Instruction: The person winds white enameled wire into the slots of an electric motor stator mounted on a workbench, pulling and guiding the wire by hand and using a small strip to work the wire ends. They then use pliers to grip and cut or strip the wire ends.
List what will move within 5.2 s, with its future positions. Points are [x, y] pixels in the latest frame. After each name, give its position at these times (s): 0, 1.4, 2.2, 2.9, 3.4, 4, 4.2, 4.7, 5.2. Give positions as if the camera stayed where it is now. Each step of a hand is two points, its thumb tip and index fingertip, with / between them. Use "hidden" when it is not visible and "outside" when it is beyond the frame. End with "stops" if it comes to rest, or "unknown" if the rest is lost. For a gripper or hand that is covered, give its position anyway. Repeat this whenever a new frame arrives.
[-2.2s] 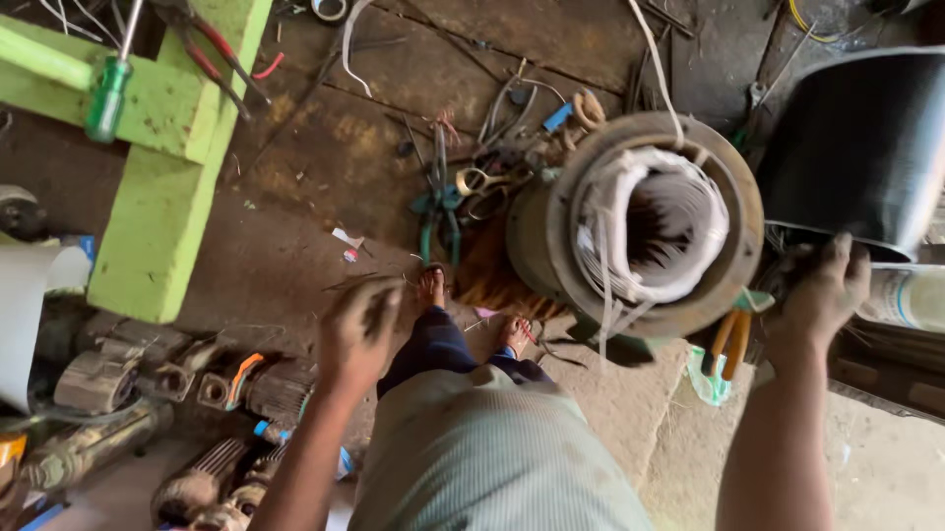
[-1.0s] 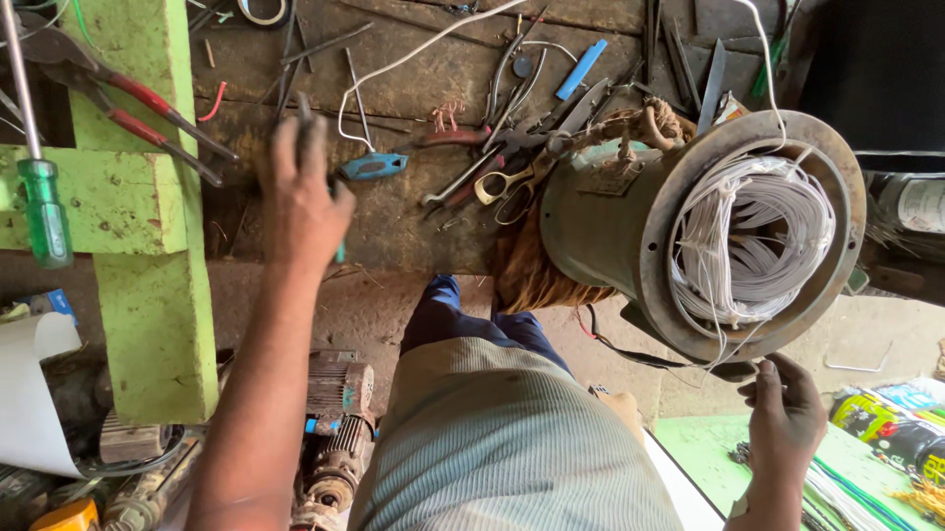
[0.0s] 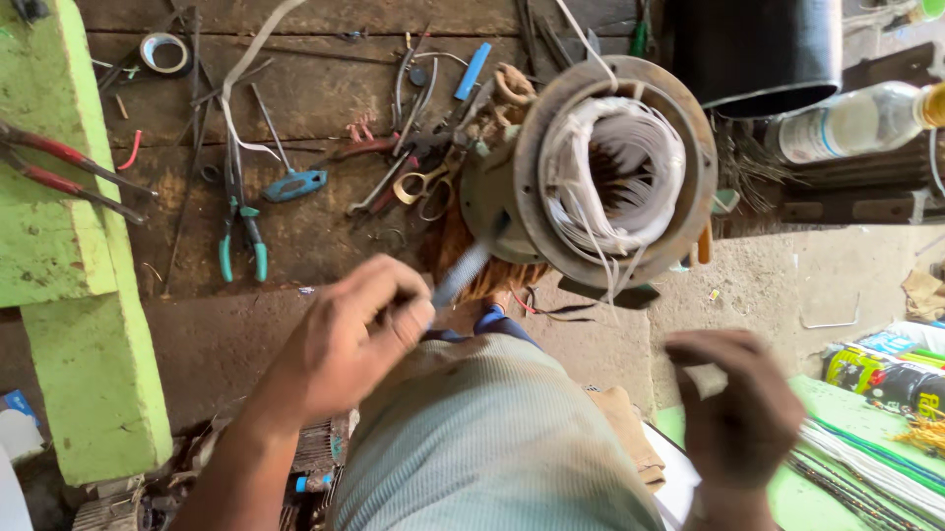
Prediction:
black electrical tape: [461, 277] [771, 431] [715, 449] [621, 483] [606, 442] [650, 452] [654, 438] [728, 404] [733, 442]
left hand: [423, 311]/[418, 302] [796, 447]/[769, 439] [722, 463]/[706, 451] [623, 506]/[616, 497] [531, 464]/[521, 454] [658, 512]/[658, 505] [667, 487]/[661, 487] [753, 464]/[742, 453] [733, 454]/[725, 446]
right hand: [668, 353]/[679, 327] [765, 429]/[765, 408] [718, 453]/[721, 434] [640, 464]/[639, 452] [682, 441]/[672, 431] [642, 460]/[638, 450] [648, 450]/[647, 441] [709, 421]/[707, 410] [755, 393]/[748, 361]

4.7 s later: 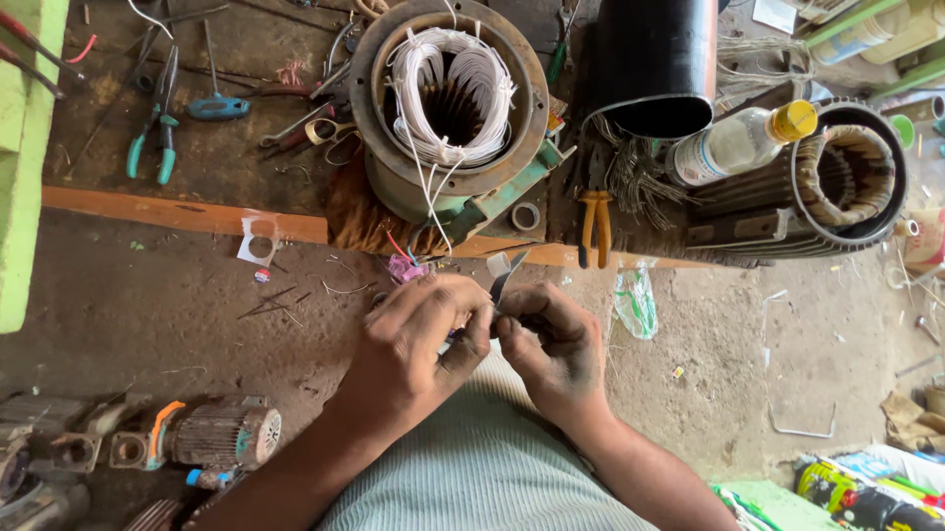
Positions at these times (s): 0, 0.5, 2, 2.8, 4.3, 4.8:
black electrical tape: [501, 286] [502, 328] [602, 275] [539, 320] [421, 282] [503, 378]
spliced white and yellow lead wire: [446, 240] [446, 240] [509, 242] [502, 267] [475, 299] [467, 311]
left hand: [490, 321]/[478, 304] [503, 342]/[493, 328] [459, 326]/[454, 314] [486, 327]/[482, 287] [461, 334]/[447, 334] [466, 364]/[453, 338]
right hand: [504, 326]/[504, 316] [571, 327]/[566, 291] [621, 199]/[605, 195] [500, 298]/[488, 290] [452, 281]/[449, 266] [478, 332]/[475, 328]

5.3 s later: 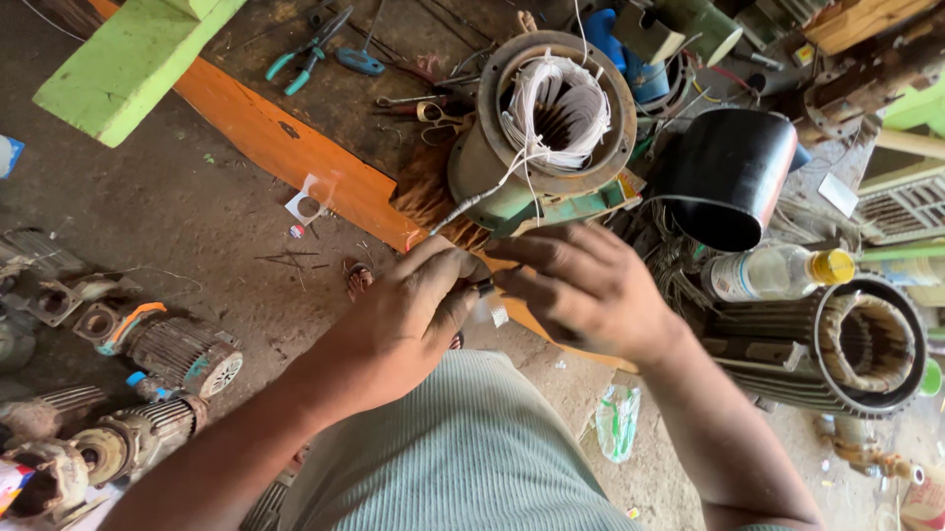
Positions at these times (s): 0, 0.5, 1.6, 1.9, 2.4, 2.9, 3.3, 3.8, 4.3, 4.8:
black electrical tape: [495, 302] [479, 208] [477, 207] [505, 330] [490, 197] [525, 362] [477, 191] [503, 338] [469, 197] [509, 341]
spliced white and yellow lead wire: [487, 283] [496, 273] [505, 264] [501, 271] [512, 264] [499, 271] [502, 258] [481, 268] [491, 258] [477, 269]
left hand: [472, 299]/[472, 274] [464, 298]/[471, 264] [486, 282]/[490, 252] [476, 294]/[480, 275] [492, 284]/[486, 244] [482, 287]/[484, 265] [486, 282]/[476, 237] [473, 286]/[473, 266] [475, 276]/[469, 235] [472, 287]/[471, 271]
right hand: [515, 287]/[506, 272] [488, 235]/[491, 218] [496, 235]/[503, 199] [497, 278]/[500, 282] [503, 226]/[501, 189] [500, 290]/[509, 299] [494, 219]/[492, 179] [490, 274]/[491, 283] [479, 230]/[475, 174] [493, 283]/[495, 290]

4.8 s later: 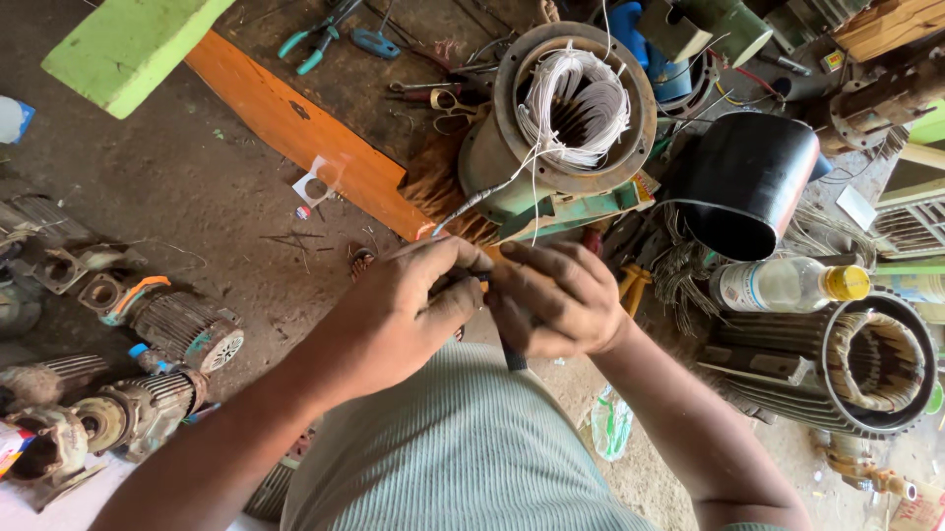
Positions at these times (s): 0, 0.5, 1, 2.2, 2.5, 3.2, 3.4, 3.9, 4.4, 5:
black electrical tape: [512, 351] [487, 192] [500, 296] [493, 273] [486, 230] [478, 224] [484, 225] [489, 302] [511, 240] [499, 238]
spliced white and yellow lead wire: [484, 274] [502, 257] [488, 279] [493, 270] [506, 268] [505, 271] [512, 262] [504, 266] [516, 262] [497, 264]
left hand: [478, 294]/[478, 276] [466, 280]/[465, 263] [481, 302]/[476, 302] [479, 283]/[478, 264] [475, 301]/[479, 268] [486, 298]/[482, 266] [480, 292]/[487, 249] [484, 282]/[490, 252] [501, 285]/[495, 258] [483, 285]/[481, 268]
right hand: [499, 290]/[502, 299] [484, 229]/[479, 176] [507, 280]/[504, 257] [492, 307]/[500, 304] [486, 210]/[486, 193] [499, 235]/[499, 222] [487, 212]/[490, 198] [498, 303]/[507, 291] [516, 222]/[509, 194] [504, 246]/[500, 227]

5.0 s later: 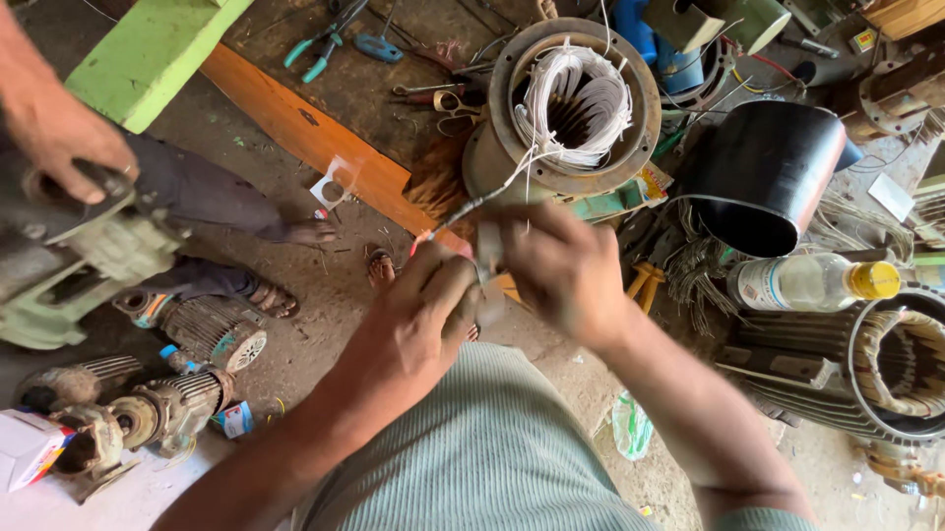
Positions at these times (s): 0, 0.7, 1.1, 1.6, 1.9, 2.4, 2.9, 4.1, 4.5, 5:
black electrical tape: [489, 251] [496, 307] [500, 264] [502, 284] [482, 314] [460, 272] [466, 249] [449, 254] [458, 231] [451, 255]
spliced white and yellow lead wire: [487, 277] [476, 282] [482, 273] [472, 273] [469, 277] [463, 271] [462, 268] [443, 259] stops
left hand: [474, 299]/[470, 282] [480, 300]/[482, 280] [474, 291]/[476, 270] [484, 281]/[480, 257] [480, 283]/[468, 269] [472, 285]/[470, 281] [450, 289]/[449, 265] [451, 268]/[446, 253] [448, 271]/[445, 241] [449, 266]/[463, 258]
right hand: [495, 258]/[488, 240] [506, 281]/[498, 258] [515, 249]/[501, 237] [517, 223]/[516, 203] [489, 307]/[487, 264] [541, 306]/[552, 272] [472, 232]/[473, 216] [476, 240]/[458, 211] [472, 212]/[464, 200] [478, 268]/[460, 245]

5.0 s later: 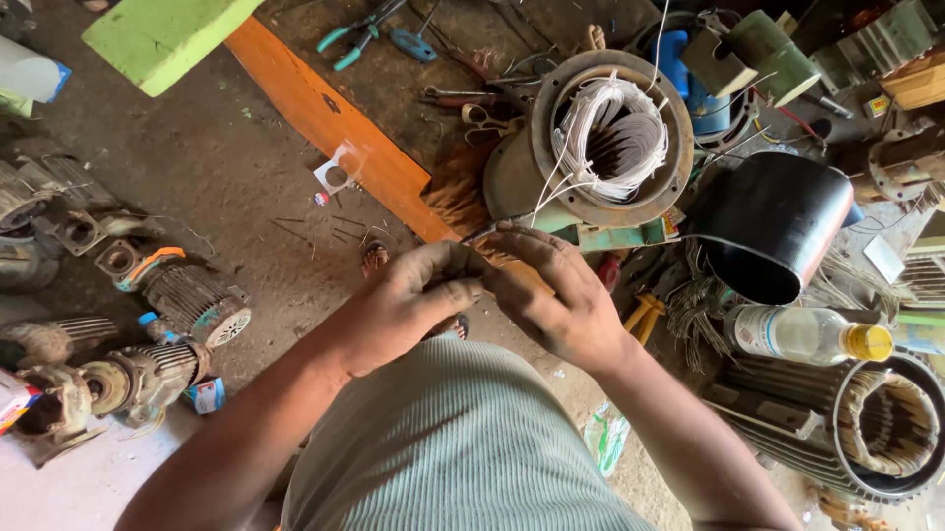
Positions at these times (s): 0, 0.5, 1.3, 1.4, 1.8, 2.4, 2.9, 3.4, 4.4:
black electrical tape: [480, 280] [497, 245] [496, 246] [497, 248] [500, 260] hidden hidden hidden [520, 321]
spliced white and yellow lead wire: [472, 280] [499, 260] [497, 260] [480, 265] [487, 264] [494, 266] [504, 281] [512, 271] [487, 280]
left hand: [475, 290]/[489, 283] [485, 285]/[492, 253] [486, 275]/[486, 257] [491, 276]/[479, 252] [483, 276]/[478, 255] [492, 285]/[490, 271] [509, 266]/[488, 277] [513, 303]/[487, 258] [442, 303]/[452, 293]
right hand: [507, 297]/[495, 275] [498, 239]/[500, 224] [496, 240]/[502, 227] [521, 258]/[514, 237] [509, 260]/[509, 245] [519, 283]/[531, 259] [513, 298]/[501, 308] [546, 264]/[514, 235] [531, 342]/[523, 315]

